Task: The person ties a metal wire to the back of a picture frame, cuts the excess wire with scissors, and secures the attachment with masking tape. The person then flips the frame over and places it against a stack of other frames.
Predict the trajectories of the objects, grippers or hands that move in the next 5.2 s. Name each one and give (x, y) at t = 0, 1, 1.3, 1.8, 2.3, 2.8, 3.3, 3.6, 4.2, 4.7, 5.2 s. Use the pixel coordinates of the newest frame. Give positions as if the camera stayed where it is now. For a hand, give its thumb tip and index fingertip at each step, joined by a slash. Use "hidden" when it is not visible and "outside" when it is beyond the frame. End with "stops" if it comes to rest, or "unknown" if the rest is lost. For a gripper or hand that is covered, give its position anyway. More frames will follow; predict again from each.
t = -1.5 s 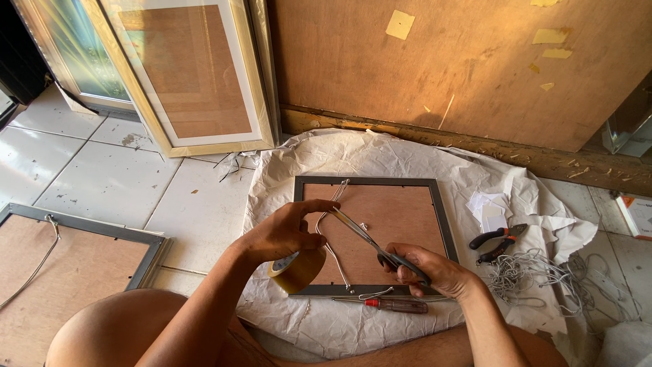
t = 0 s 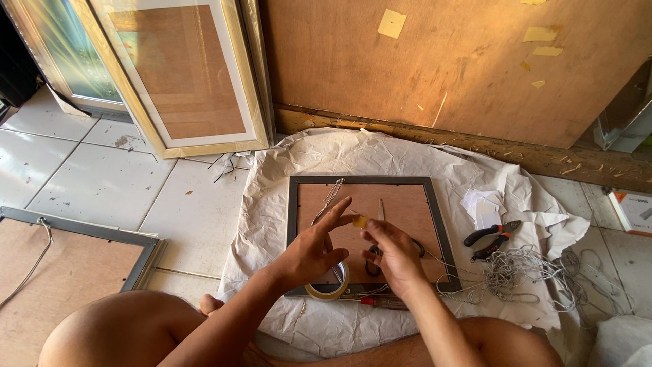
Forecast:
roll of brown tape: (327, 280) (334, 306) stops
small strip of tape: (360, 221) (351, 171) (331, 164) (326, 171) (324, 172) (323, 174) (327, 173) (327, 173) (322, 174) stops
metal hanging wire: (324, 212) (317, 232) (319, 237) (314, 228) stops
left hand: (342, 257)/(348, 195) (330, 190)/(326, 188) (333, 186)/(333, 184) (317, 179)/(314, 180) (307, 177)/(306, 183) (319, 191)/(317, 173) (321, 184)/(321, 190) (315, 178)/(314, 191) (315, 182)/(312, 189) stops
right hand: (371, 219)/(367, 226) (358, 170)/(357, 170) (339, 163)/(336, 163) (329, 166)/(328, 169) (327, 166)/(326, 171) (327, 168)/(327, 171) (331, 166)/(330, 168) (331, 167)/(331, 169) (322, 178)/(322, 172) (321, 181)/(321, 171) (320, 180)/(319, 151)

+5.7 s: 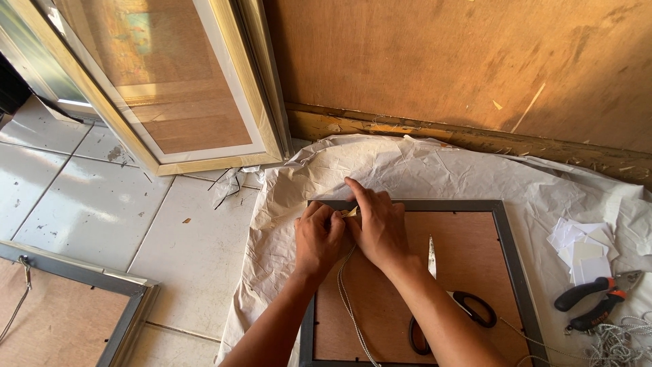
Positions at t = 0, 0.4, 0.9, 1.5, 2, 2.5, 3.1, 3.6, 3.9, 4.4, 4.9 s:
small strip of tape: (350, 212) (352, 213) (353, 204) (352, 216) (354, 214) (348, 216) (343, 221) (345, 223) (347, 225) (345, 222) hidden
metal hanging wire: (340, 279) (340, 280) (341, 282) (341, 285) (343, 289) (343, 288) (346, 289) stops
left hand: (339, 217)/(336, 227) (338, 217)/(336, 228) (369, 250)/(352, 231) (347, 243)/(345, 239) (342, 220)/(347, 241) (344, 225)/(346, 239) (340, 221)/(344, 241) (341, 221)/(344, 240) (338, 222)/(343, 238) stops
right hand: (349, 221)/(347, 178) (350, 222)/(345, 182) (353, 209)/(353, 179) (357, 222)/(347, 191) (357, 221)/(346, 193) (351, 223)/(345, 193) (354, 238)/(347, 222) (351, 233)/(345, 216) (353, 227)/(354, 225) (348, 217)/(346, 214) (354, 223)/(343, 220)

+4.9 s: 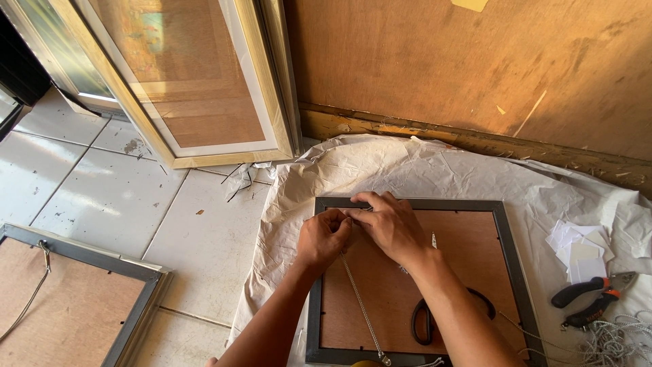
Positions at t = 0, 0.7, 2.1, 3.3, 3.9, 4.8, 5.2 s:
gold picture frame with hanging wire: (419, 277) (419, 277) (416, 291) (441, 257) (418, 248) (13, 282) outside
left hand: (346, 220)/(350, 228) (359, 238)/(353, 227) (334, 265)/(304, 249) (293, 199)/(313, 197) (285, 225)/(290, 212) outside unknown
right hand: (360, 219)/(350, 216) (371, 233)/(361, 215) (508, 293)/(525, 281) (601, 265)/(569, 259) outside/(547, 260) (243, 298)/(227, 265) outside

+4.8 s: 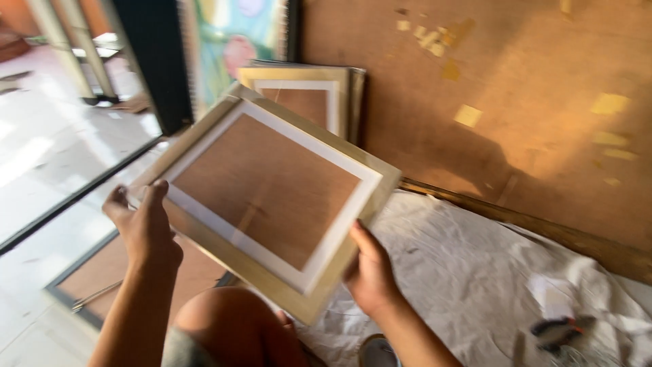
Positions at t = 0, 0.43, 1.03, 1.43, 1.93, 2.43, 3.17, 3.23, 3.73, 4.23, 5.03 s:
gold picture frame with hanging wire: (267, 194) (70, 224) (66, 241) (109, 247) (146, 278) (150, 277) (190, 251) stops
gold picture frame with white mat: (295, 110) (295, 110) (295, 110) (295, 110) (295, 110) (295, 110) (295, 110) (295, 110) (297, 130) (287, 134) (379, 156)
left hand: (156, 182)/(125, 190) outside outside (31, 275)/(33, 298) (99, 315)/(79, 337) (120, 310)/(74, 331) (224, 137)/(237, 133) (224, 154)/(247, 147) (228, 136)/(251, 128) (232, 138)/(244, 142) (345, 164)/(334, 148)
right hand: (352, 224)/(342, 213) (148, 179)/(167, 196) (186, 203)/(208, 193) (174, 211)/(187, 223) (195, 239)/(209, 243) (206, 226)/(231, 233) (289, 187)/(299, 180) (298, 176)/(309, 165) (310, 97)/(311, 66) (302, 105)/(303, 69) (462, 169)/(472, 160)

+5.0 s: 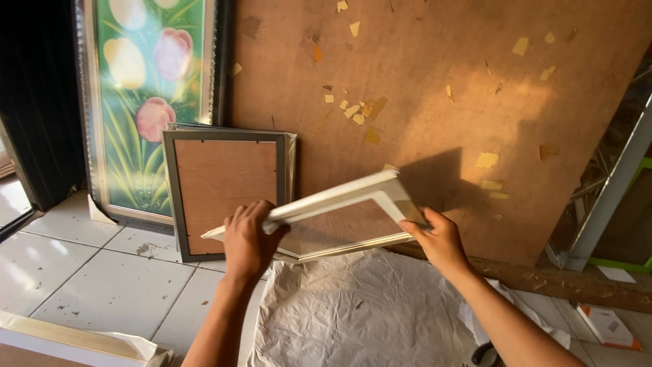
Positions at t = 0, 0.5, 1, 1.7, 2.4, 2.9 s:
gold picture frame with white mat: (321, 219) (349, 276) (338, 307) (353, 316) (350, 318) (361, 311)
left hand: (288, 232)/(275, 217) (329, 281)/(336, 283) outside/(355, 322) (310, 328)/(296, 320) (298, 321)/(277, 323) (319, 316)/(298, 312)
right hand: (399, 225)/(405, 216) (448, 291)/(428, 288) (421, 333)/(418, 318) outside/(432, 338) (422, 344)/(439, 331) (427, 332)/(438, 327)

